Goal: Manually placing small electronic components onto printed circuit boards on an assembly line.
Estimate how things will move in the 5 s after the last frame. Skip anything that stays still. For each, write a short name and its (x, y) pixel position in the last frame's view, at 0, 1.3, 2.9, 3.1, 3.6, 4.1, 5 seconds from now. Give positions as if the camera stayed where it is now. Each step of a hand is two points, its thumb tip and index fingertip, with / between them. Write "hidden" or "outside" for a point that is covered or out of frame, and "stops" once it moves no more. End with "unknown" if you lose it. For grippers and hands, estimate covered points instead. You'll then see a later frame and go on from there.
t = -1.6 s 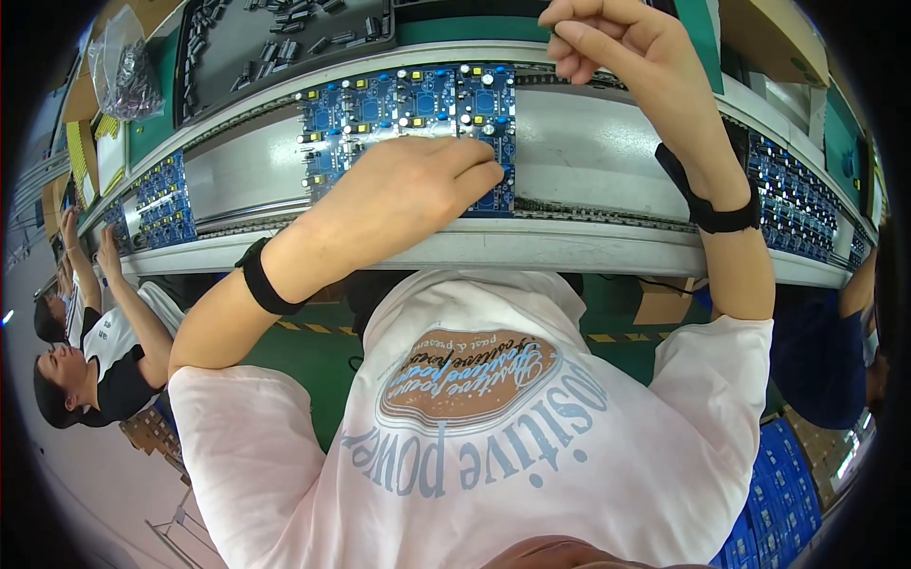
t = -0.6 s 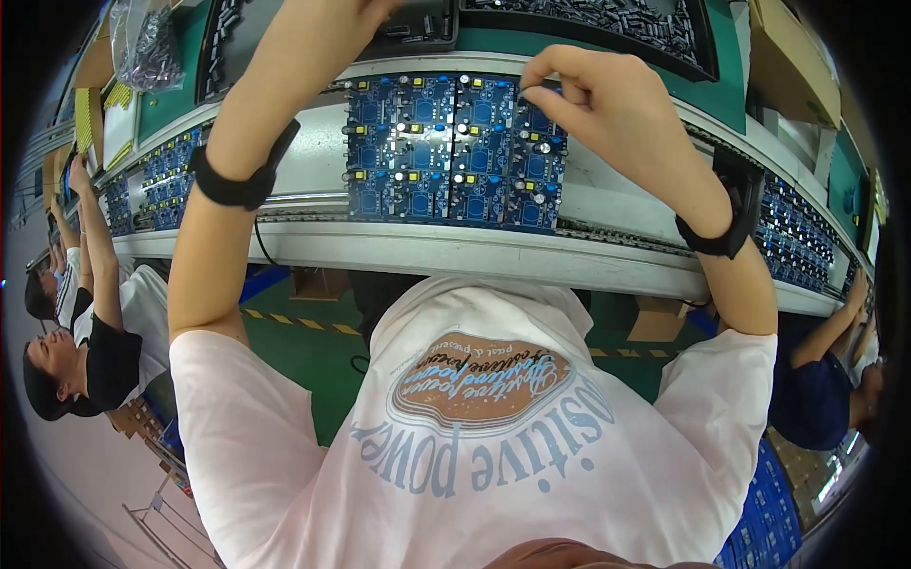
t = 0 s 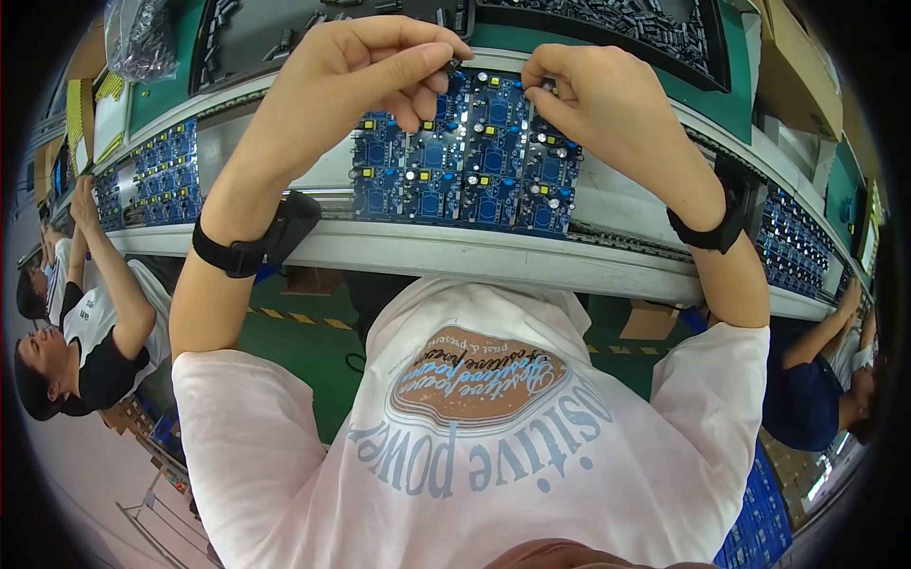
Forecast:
large black capacitor with silver top: (451, 64) (454, 67) (508, 80) (507, 78) (516, 79) (527, 81) (527, 81)
small black capacitor: hidden hidden (607, 48) (606, 48) (596, 65) (536, 132) hidden
left hand: (422, 55)/(446, 56) (436, 77)/(466, 57) (495, 85)/(505, 72) (494, 84)/(508, 67) (499, 62)/(514, 44) outside (453, 85)/(479, 69)
right hand: (531, 90)/(531, 73) (538, 92)/(537, 79) (620, 46)/(601, 38) (618, 47)/(601, 41) (603, 65)/(595, 55) (549, 130)/(546, 117) (618, 35)/(613, 26)

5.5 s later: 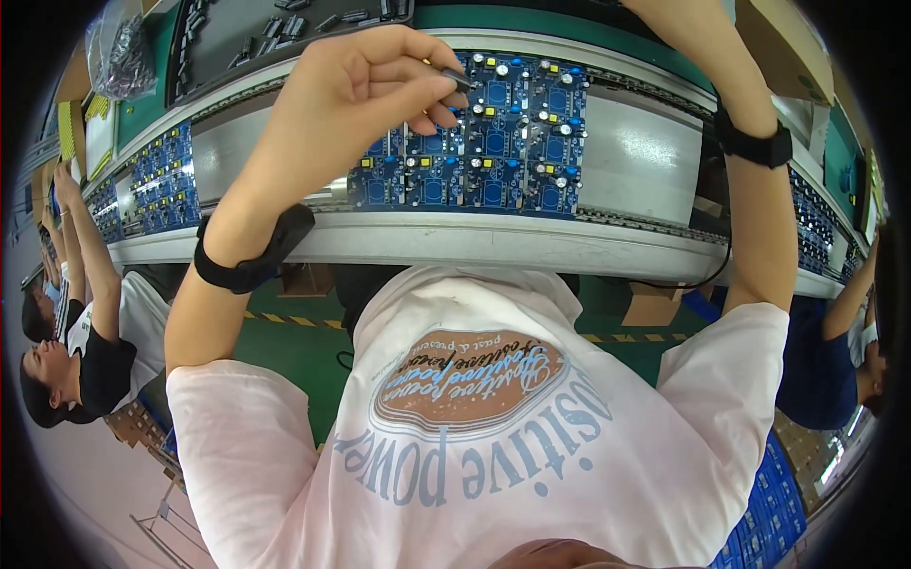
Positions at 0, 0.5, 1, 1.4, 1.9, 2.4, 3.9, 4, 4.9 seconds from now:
large black capacitor with silver top: (455, 78) (497, 114) (512, 113) (525, 112) stops
small black capacitor: hidden hidden (608, 39) (606, 52) (532, 150) (540, 162) hidden hidden hidden
large black capacitor with silver top: hidden hidden hidden hidden hidden (415, 56) (505, 170) (519, 166) hidden
left hand: (449, 84)/(466, 76) (479, 124)/(490, 106) (482, 124)/(494, 105) (407, 5)/outside outside (404, 61)/(431, 43) (485, 175)/(503, 159) (488, 171)/(511, 155) (489, 186)/(502, 169)
right hand: outside (629, 35)/(621, 28) (620, 42)/(594, 29) (620, 58)/(600, 41) (543, 155)/(541, 140) (554, 164)/(553, 150) outside (672, 33)/(670, 21) (611, 21)/(586, 12)

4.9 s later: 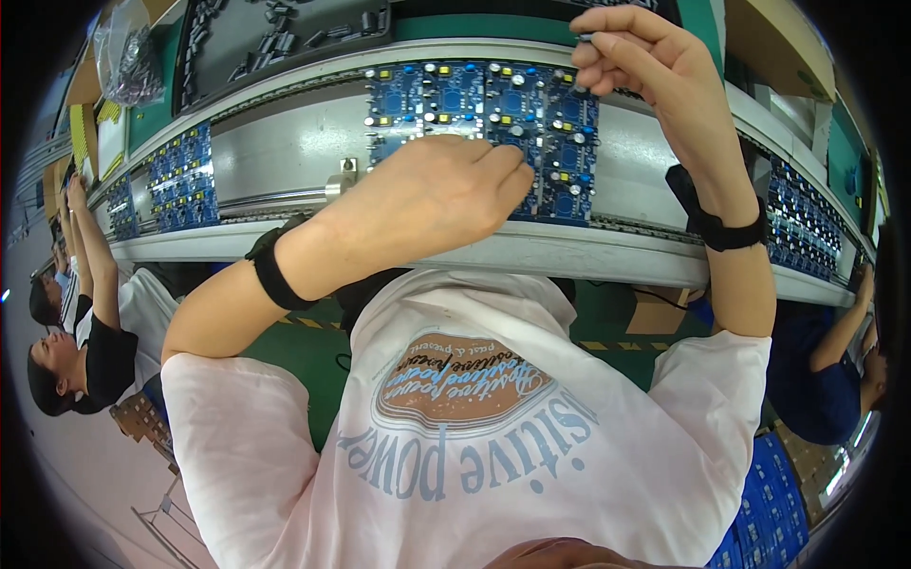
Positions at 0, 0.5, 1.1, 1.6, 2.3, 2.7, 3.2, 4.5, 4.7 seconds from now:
large black capacitor with silver top: hidden hidden (523, 178) (506, 181) (545, 191) stops
small black capacitor: (585, 37) (589, 46) hidden hidden (575, 37) (502, 76) (515, 85) hidden hidden
large black capacitor with silver top: hidden hidden hidden hidden hidden hidden (398, 10) (461, 78) (480, 84)
left hand: (484, 199)/(496, 183) (497, 204)/(510, 188) (477, 192)/(495, 176) (460, 194)/(482, 174) (360, 6)/outside outside (391, 23)/(403, 2) (458, 77)/(470, 62) (472, 88)/(486, 71)
right hand: (599, 37)/(575, 30) (606, 46)/(579, 34) (576, 10)/(552, 7) unknown

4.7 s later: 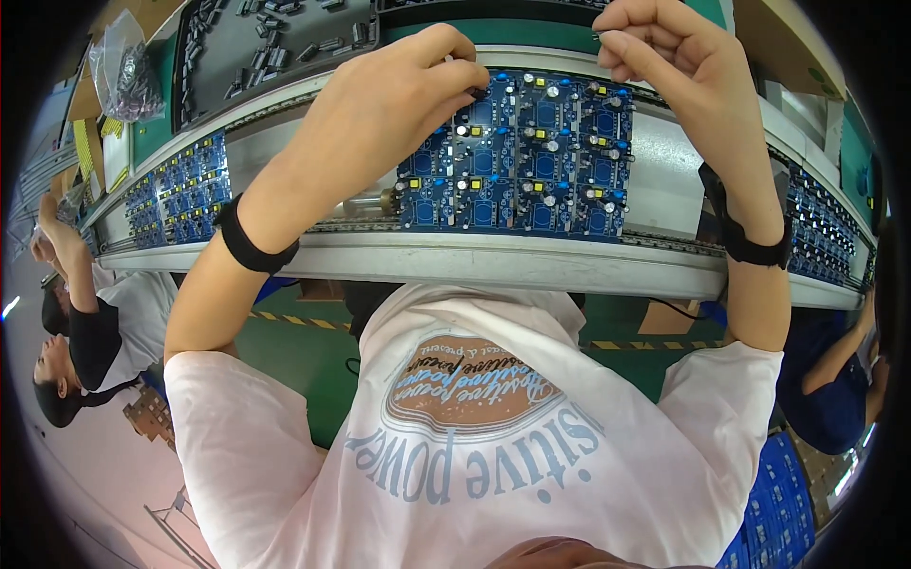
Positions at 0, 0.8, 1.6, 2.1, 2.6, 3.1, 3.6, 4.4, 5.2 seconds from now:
large black capacitor with silver top: (477, 92) hidden (497, 86) stops
small black capacitor: (599, 36) (596, 39) (523, 140) (525, 134) hidden hidden hidden hidden hidden
large black capacitor with silver top: hidden hidden hidden (421, 60) (452, 108) (495, 138) (503, 136) hidden hidden
small black capacitor: hidden hidden hidden hidden hidden hidden (619, 41) (606, 59) (538, 177)
left hand: (469, 97)/(482, 79) (464, 101)/(496, 83) (338, 2)/outside (410, 75)/(422, 60) (434, 120)/(457, 91) (480, 145)/(498, 126) (487, 145)/(507, 124) (486, 145)/(509, 127) (498, 144)/(507, 133)
right hand: (677, 73)/(672, 57) (611, 39)/(586, 28) (536, 133)/(530, 119) (535, 133)/(532, 118) outside outside (668, 58)/(647, 50) (625, 59)/(595, 47) (554, 174)/(546, 160)

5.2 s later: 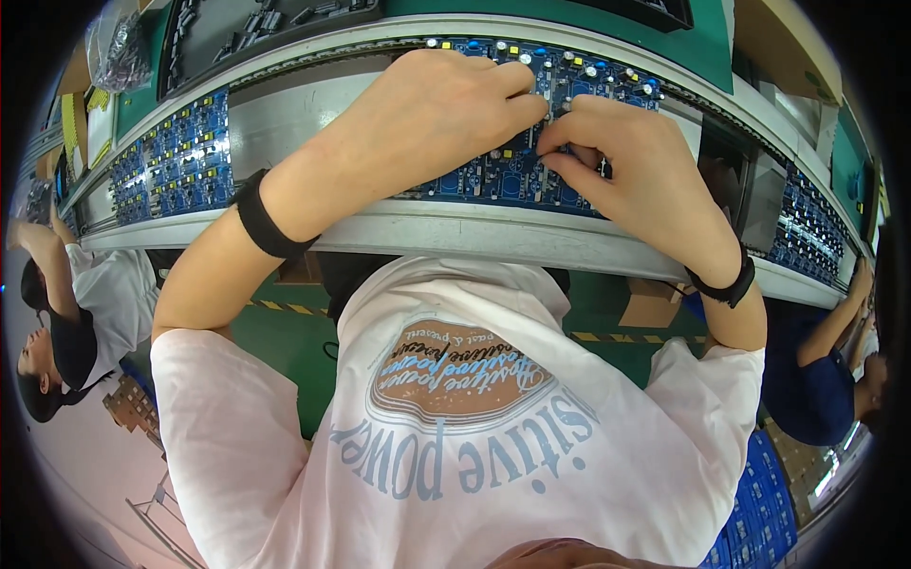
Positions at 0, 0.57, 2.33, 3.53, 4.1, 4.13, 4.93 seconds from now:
small black capacitor: (541, 158) (553, 136) hidden hidden hidden hidden hidden
large black capacitor with silver top: hidden hidden outside (434, 120) (486, 164) (490, 163) hidden
left hand: (502, 122)/(513, 112) outside (324, 3)/outside (416, 134)/(432, 103) (473, 172)/(485, 154) (474, 170)/(487, 154) (461, 170)/(490, 152)
right hand: (557, 156)/(551, 141) (571, 139)/(565, 121) (621, 128)/(643, 124) outside outside outside outside

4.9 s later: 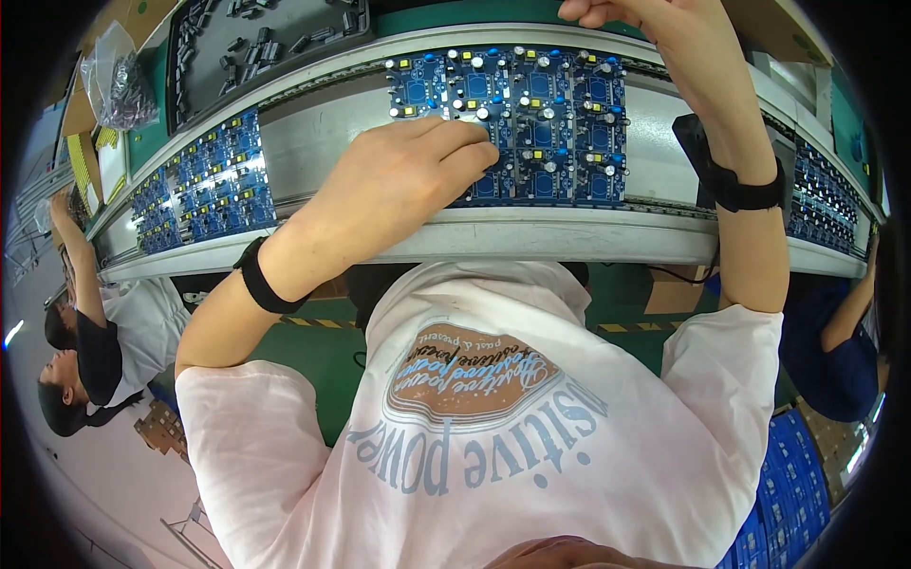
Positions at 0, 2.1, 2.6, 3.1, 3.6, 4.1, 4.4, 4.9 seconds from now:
small black capacitor: hidden hidden hidden hidden hidden outside (529, 29) (512, 69)
large black capacitor with silver top: hidden hidden hidden hidden hidden outside outside (373, 21)
left hand: (458, 176)/(484, 155) (446, 176)/(455, 158) (428, 173)/(438, 154) (440, 179)/(460, 160) (464, 188)/(483, 162) outside outside (371, 12)/outside

